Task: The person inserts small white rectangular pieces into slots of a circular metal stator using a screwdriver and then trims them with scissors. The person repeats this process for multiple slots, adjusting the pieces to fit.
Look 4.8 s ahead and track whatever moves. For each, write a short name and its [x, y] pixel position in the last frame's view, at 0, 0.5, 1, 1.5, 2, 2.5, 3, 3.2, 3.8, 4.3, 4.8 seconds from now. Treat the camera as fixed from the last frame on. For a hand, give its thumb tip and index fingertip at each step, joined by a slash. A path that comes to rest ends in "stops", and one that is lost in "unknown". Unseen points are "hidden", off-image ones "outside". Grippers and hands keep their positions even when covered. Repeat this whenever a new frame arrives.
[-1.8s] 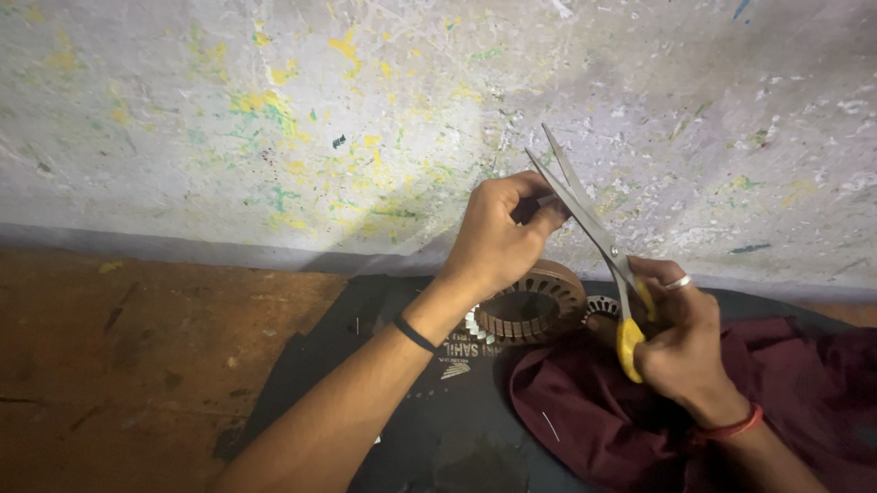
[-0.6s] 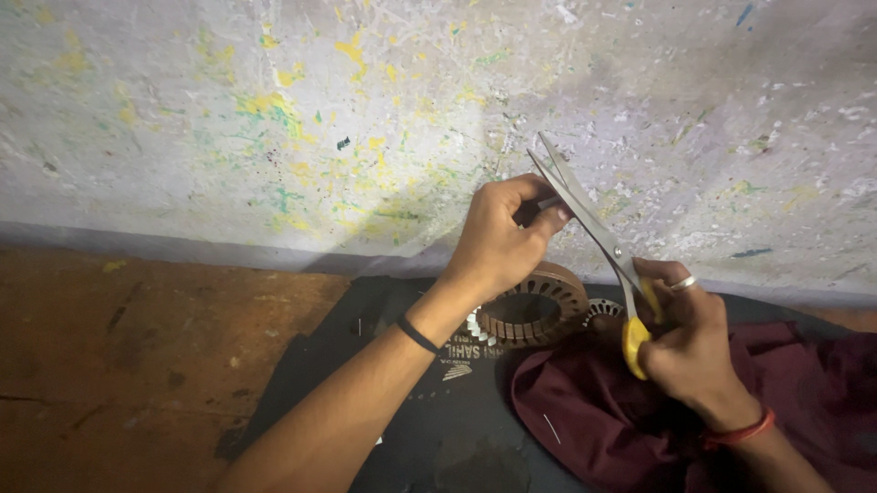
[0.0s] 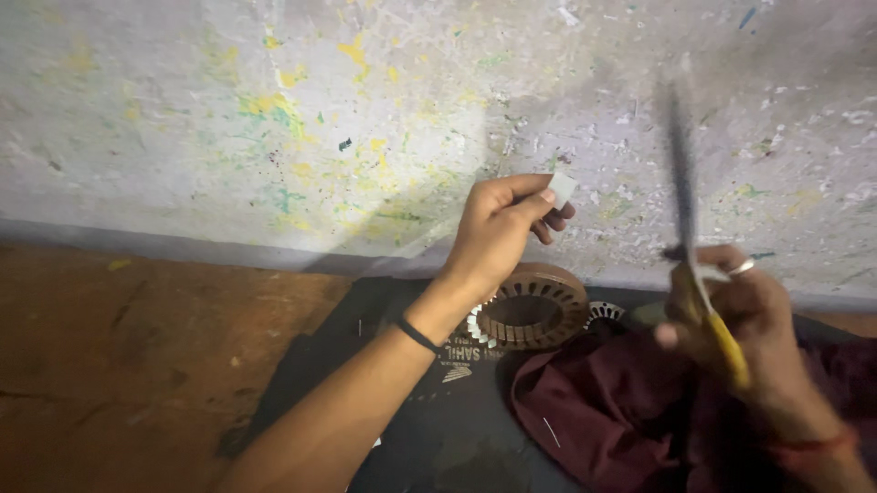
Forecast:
yellow-handled scissors: [692, 260] [571, 443] [558, 444] stops
small white rectangular piece: [562, 189] [564, 191] [577, 199] [603, 268] [619, 274] [594, 243] [596, 232] [600, 226] [597, 235] [572, 263] [547, 304]
circular slotted metal stator: [529, 307] [529, 307] [529, 307] [529, 307] [529, 307] [529, 307] [529, 307] [529, 307] [529, 307] [497, 290] [505, 281]
left hand: [553, 189]/[573, 191] [555, 196]/[563, 185] [564, 207]/[571, 200] [589, 265]/[603, 245] [606, 271]/[612, 252] [583, 234]/[581, 225] [582, 235]/[588, 219] [590, 244]/[595, 220] [596, 246]/[597, 225] [535, 252]/[533, 245] [530, 229]/[521, 235]
right hand: [651, 345]/[666, 272] [690, 472]/[607, 432] [601, 441]/[585, 428] [609, 303]/[624, 259] [631, 285]/[622, 274] [584, 266]/[600, 225] [595, 247]/[603, 225] [602, 244]/[607, 224] [603, 240]/[606, 226] [587, 272]/[592, 257] [560, 309]/[558, 296]

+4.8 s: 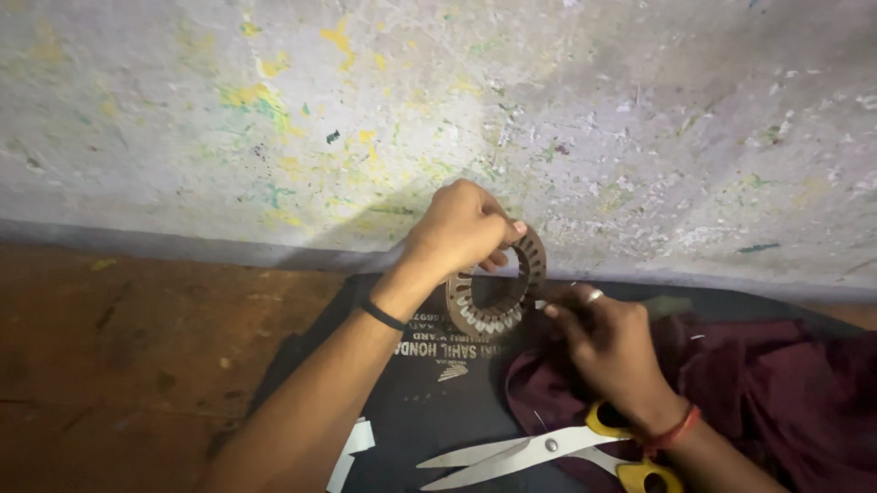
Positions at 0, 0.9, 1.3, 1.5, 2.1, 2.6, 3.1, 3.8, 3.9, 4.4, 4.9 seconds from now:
small white rectangular piece: [541, 304] [531, 314] [536, 320] [538, 322] [537, 322] [535, 322] [519, 321] [528, 321] stops
left hand: [522, 226]/[514, 233] [526, 232]/[508, 234] [531, 232]/[514, 234] [523, 228]/[522, 233] [533, 228]/[532, 228] [539, 231]/[536, 230] [538, 230]/[532, 230] [543, 235]/[535, 234] stops
right hand: [555, 309]/[553, 295] [539, 319]/[542, 309] [537, 329]/[534, 308] [540, 336]/[533, 304] [535, 330]/[533, 312] [535, 333]/[535, 312] [531, 334]/[529, 315] [539, 336]/[539, 318] [537, 334]/[537, 318] [542, 337]/[541, 320] [540, 336]/[541, 327]

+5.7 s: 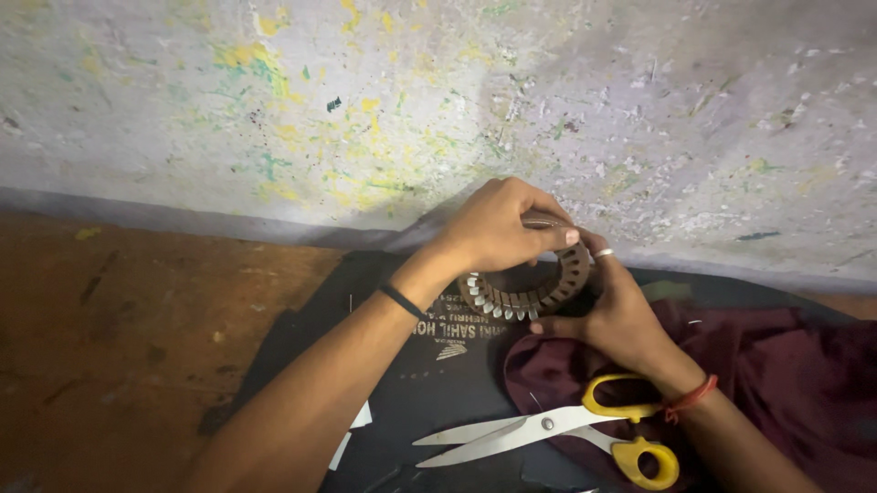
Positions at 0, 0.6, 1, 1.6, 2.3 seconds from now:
circular slotted metal stator: [525, 271] [529, 271] [529, 271] [531, 270] [503, 286]
left hand: [573, 238]/[568, 225] [576, 241]/[571, 227] [577, 242]/[574, 229] [575, 242]/[571, 228] [531, 232]/[535, 226]
right hand: [536, 327]/[563, 231] [542, 325]/[547, 264] [544, 319]/[550, 265] [555, 316]/[555, 273] [518, 345]/[540, 311]

